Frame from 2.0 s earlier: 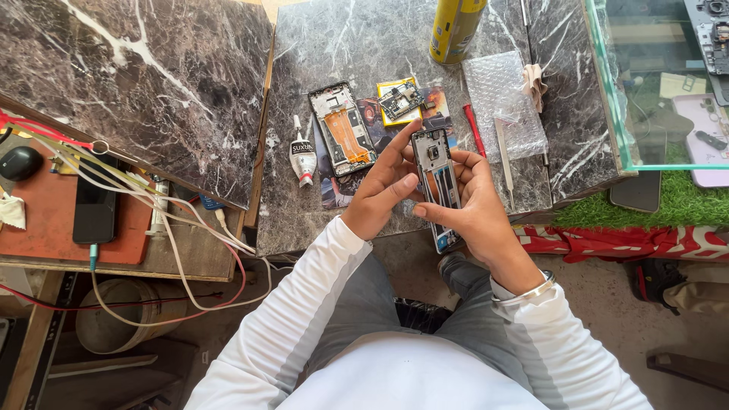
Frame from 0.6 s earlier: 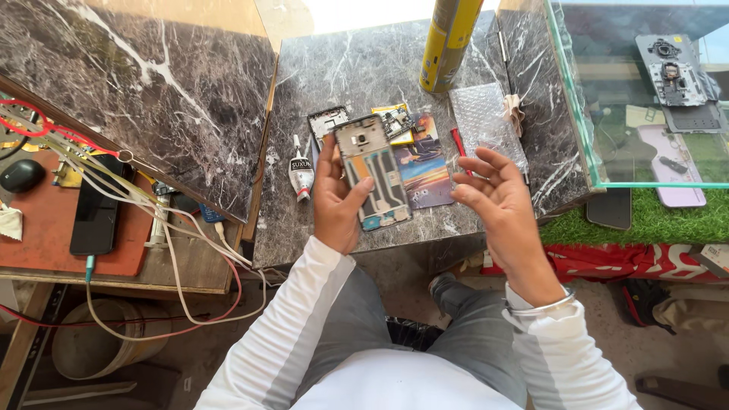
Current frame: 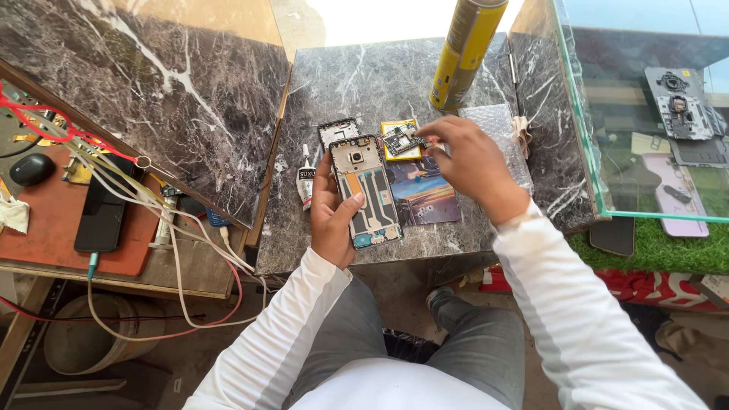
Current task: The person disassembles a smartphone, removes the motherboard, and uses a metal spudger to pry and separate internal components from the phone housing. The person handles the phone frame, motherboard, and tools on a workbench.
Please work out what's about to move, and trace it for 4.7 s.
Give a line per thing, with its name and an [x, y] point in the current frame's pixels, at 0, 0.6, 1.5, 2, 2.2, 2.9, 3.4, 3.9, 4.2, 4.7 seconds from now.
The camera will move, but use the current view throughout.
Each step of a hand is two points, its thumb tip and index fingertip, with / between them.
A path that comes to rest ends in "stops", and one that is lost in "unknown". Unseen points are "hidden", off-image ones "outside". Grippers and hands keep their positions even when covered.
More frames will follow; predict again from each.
phone housing with blue bottom board: [366, 191] [373, 193] [373, 198] [372, 198] [379, 198] [391, 207] stops
black motherboard: [402, 140] [403, 138] [566, 271] [513, 227] [497, 214] [396, 164] stops
left hand: [359, 199]/[332, 152] [368, 201]/[339, 150] [368, 204]/[341, 150] [367, 205]/[342, 151] [373, 205]/[353, 153] [386, 211]/[375, 159] stops
right hand: [430, 151]/[421, 133] [422, 149]/[404, 115] [570, 337]/[495, 255] outside/[538, 306] [471, 250]/[522, 191] [412, 188]/[432, 148] [413, 188]/[429, 151] [413, 190]/[413, 155] [414, 193]/[408, 164] [416, 196]/[409, 168]

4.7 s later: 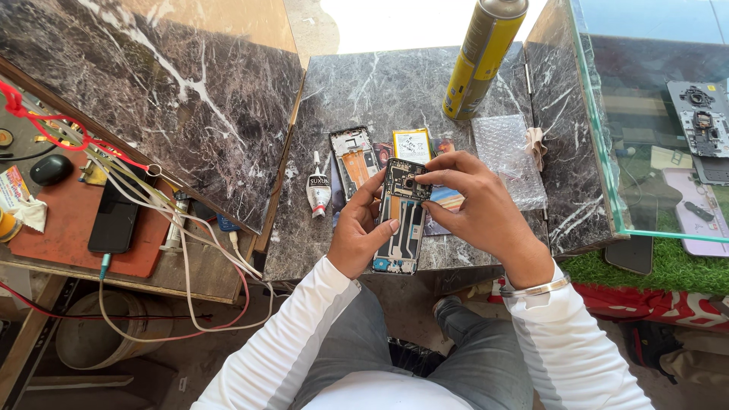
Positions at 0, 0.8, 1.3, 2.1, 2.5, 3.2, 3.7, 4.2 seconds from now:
phone housing with blue bottom board: [401, 218] [401, 218] [402, 219] [403, 220] [407, 221] [402, 242] stops
black motherboard: [407, 180] [407, 179] [408, 181] [408, 182] [413, 185] [404, 205] stops
left hand: [398, 222]/[390, 171] [397, 221]/[389, 171] [398, 223]/[390, 172] [398, 226]/[390, 174] [399, 226]/[390, 175] [391, 209]/[386, 197] stops
right hand: [427, 207]/[421, 179] [423, 205]/[416, 176] [420, 205]/[422, 170] [420, 206]/[410, 175] [425, 207]/[440, 161] [425, 206]/[422, 186] stops

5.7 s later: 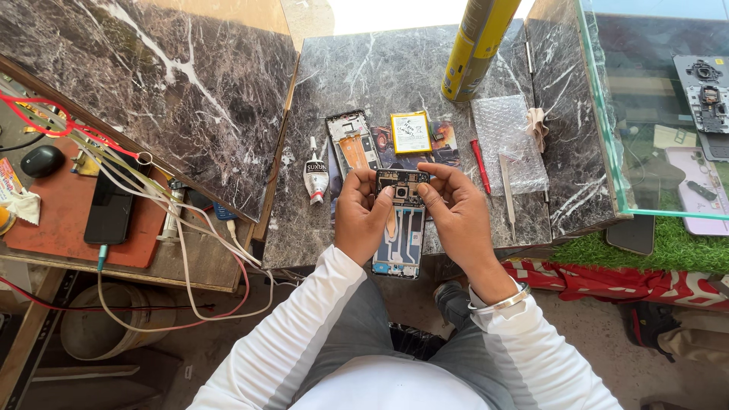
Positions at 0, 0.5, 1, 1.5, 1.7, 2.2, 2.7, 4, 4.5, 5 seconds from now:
phone housing with blue bottom board: [400, 224] [401, 224] [399, 226] [395, 227] [398, 226] [397, 227] [395, 229] [406, 224] [436, 216] [467, 205]
black motherboard: [402, 187] [404, 188] [401, 190] [397, 191] [399, 190] [399, 191] [396, 194] [406, 186] [436, 176] [464, 168]
left hand: [389, 190]/[382, 181] [391, 193]/[384, 181] [390, 195]/[381, 182] [386, 195]/[380, 182] [383, 195]/[379, 181] [388, 195]/[380, 181] [387, 199]/[379, 182] [381, 189]/[383, 181] [392, 197]/[393, 169] [374, 185]/[370, 185]
right hand: [420, 189]/[420, 168] [422, 189]/[421, 169] [419, 192]/[419, 170] [415, 193]/[416, 171] [417, 192]/[418, 171] [417, 194]/[417, 172] [414, 196]/[415, 175] [420, 200]/[422, 173] [453, 191]/[466, 162] [481, 179]/[497, 151]

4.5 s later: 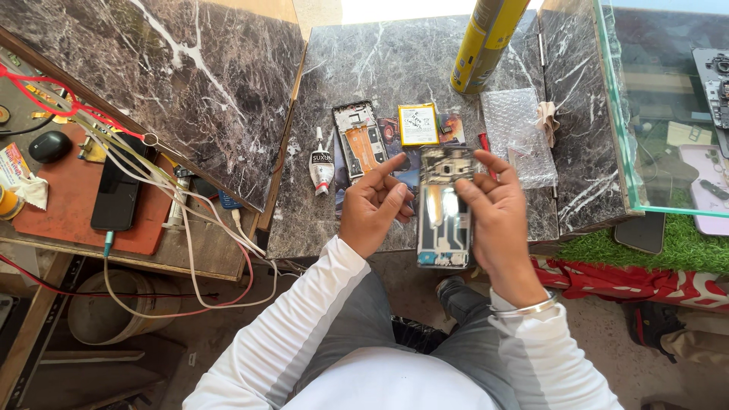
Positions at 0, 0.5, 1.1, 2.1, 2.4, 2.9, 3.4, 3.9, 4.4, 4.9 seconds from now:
phone housing with blue bottom board: [445, 207] [476, 196] [444, 199] [436, 200] stops
black motherboard: [447, 166] [475, 159] [436, 164] stops
left hand: [400, 188]/[402, 159] [383, 176]/[378, 175] [380, 171]/[381, 173] [368, 171]/[378, 198] [376, 173]/[383, 166] [395, 314]/[399, 304] [391, 316]/[393, 305] [402, 318]/[406, 309] [400, 309]/[405, 301] [387, 303]/[391, 294]
right hand: [463, 182]/[477, 153] [491, 171]/[509, 143] [449, 174]/[465, 145] [502, 245]/[493, 253] [470, 346]/[487, 316] [471, 331]/[484, 306] [475, 327]/[485, 305] [486, 334]/[496, 314] [480, 326]/[489, 310] [482, 316]/[488, 302]

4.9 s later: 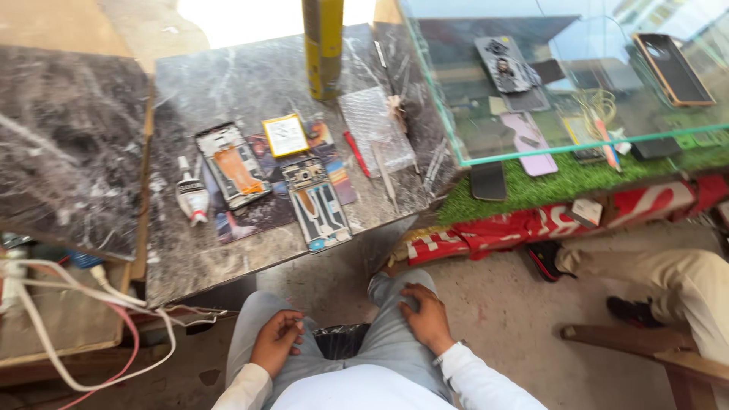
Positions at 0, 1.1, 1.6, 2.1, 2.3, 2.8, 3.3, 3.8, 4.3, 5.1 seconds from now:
phone frame with orange flex cable: [232, 166] [232, 166] [232, 166] [232, 166] [232, 166] [232, 166] [230, 161] [237, 159] [228, 155] [300, 275]
white glue tube with black label: [191, 195] [191, 195] [191, 195] [191, 195] [191, 195] [191, 195] [191, 195] [157, 201] [147, 200] [147, 200]
left hand: [307, 317]/[310, 307] [301, 322]/[303, 317] [303, 320]/[304, 315] [299, 317]/[299, 310] [299, 322]/[299, 314] [274, 224]/[259, 205] [259, 201]/[227, 154] [267, 194]/[221, 142] [266, 196]/[213, 143] [245, 318]/[312, 243]
right hand: [396, 299]/[399, 285] [523, 228]/[526, 223] [579, 152]/[596, 144] [477, 109]/[474, 108] [480, 111]/[478, 106] [481, 118]/[478, 115] [485, 126]/[482, 121] [485, 125]/[482, 118] [484, 121]/[480, 116] [349, 250]/[338, 230]

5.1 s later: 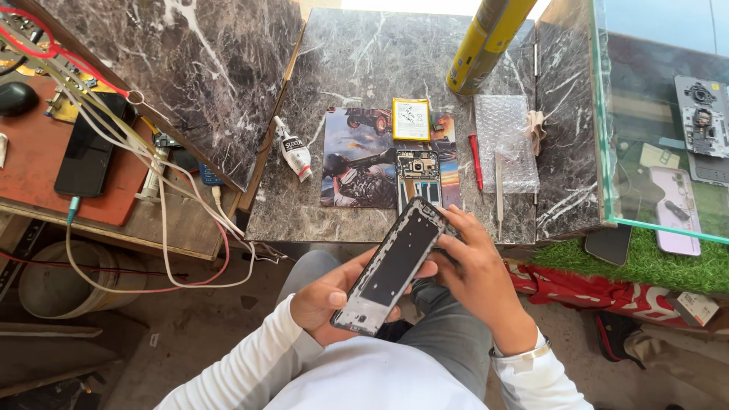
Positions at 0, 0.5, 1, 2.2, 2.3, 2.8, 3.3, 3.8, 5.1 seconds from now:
phone housing with blue bottom board: [418, 188] [418, 188] [404, 186] [387, 183] [387, 183] hidden hidden hidden hidden
black motherboard: [417, 166] [417, 166] [402, 153] [380, 159] [380, 159] hidden hidden hidden hidden
phone frame with orange flex cable: [391, 268] [346, 235] [337, 237] [317, 209] [321, 208] [380, 163] [389, 157] [371, 163] [376, 167]
left hand: [339, 293]/[409, 240] [301, 277]/[371, 216] [307, 273]/[355, 216] [310, 240]/[324, 183] [314, 238]/[326, 181] [386, 197]/[351, 134] [349, 170]/[369, 156] [337, 166]/[356, 157] [337, 169]/[359, 164]
right hand: [435, 257]/[432, 234] [431, 246]/[422, 231] [425, 236]/[415, 223] [363, 221]/[382, 181] [364, 221]/[382, 181] [400, 213]/[402, 179] [413, 196]/[404, 174] [399, 206]/[402, 169] [390, 225]/[403, 185]

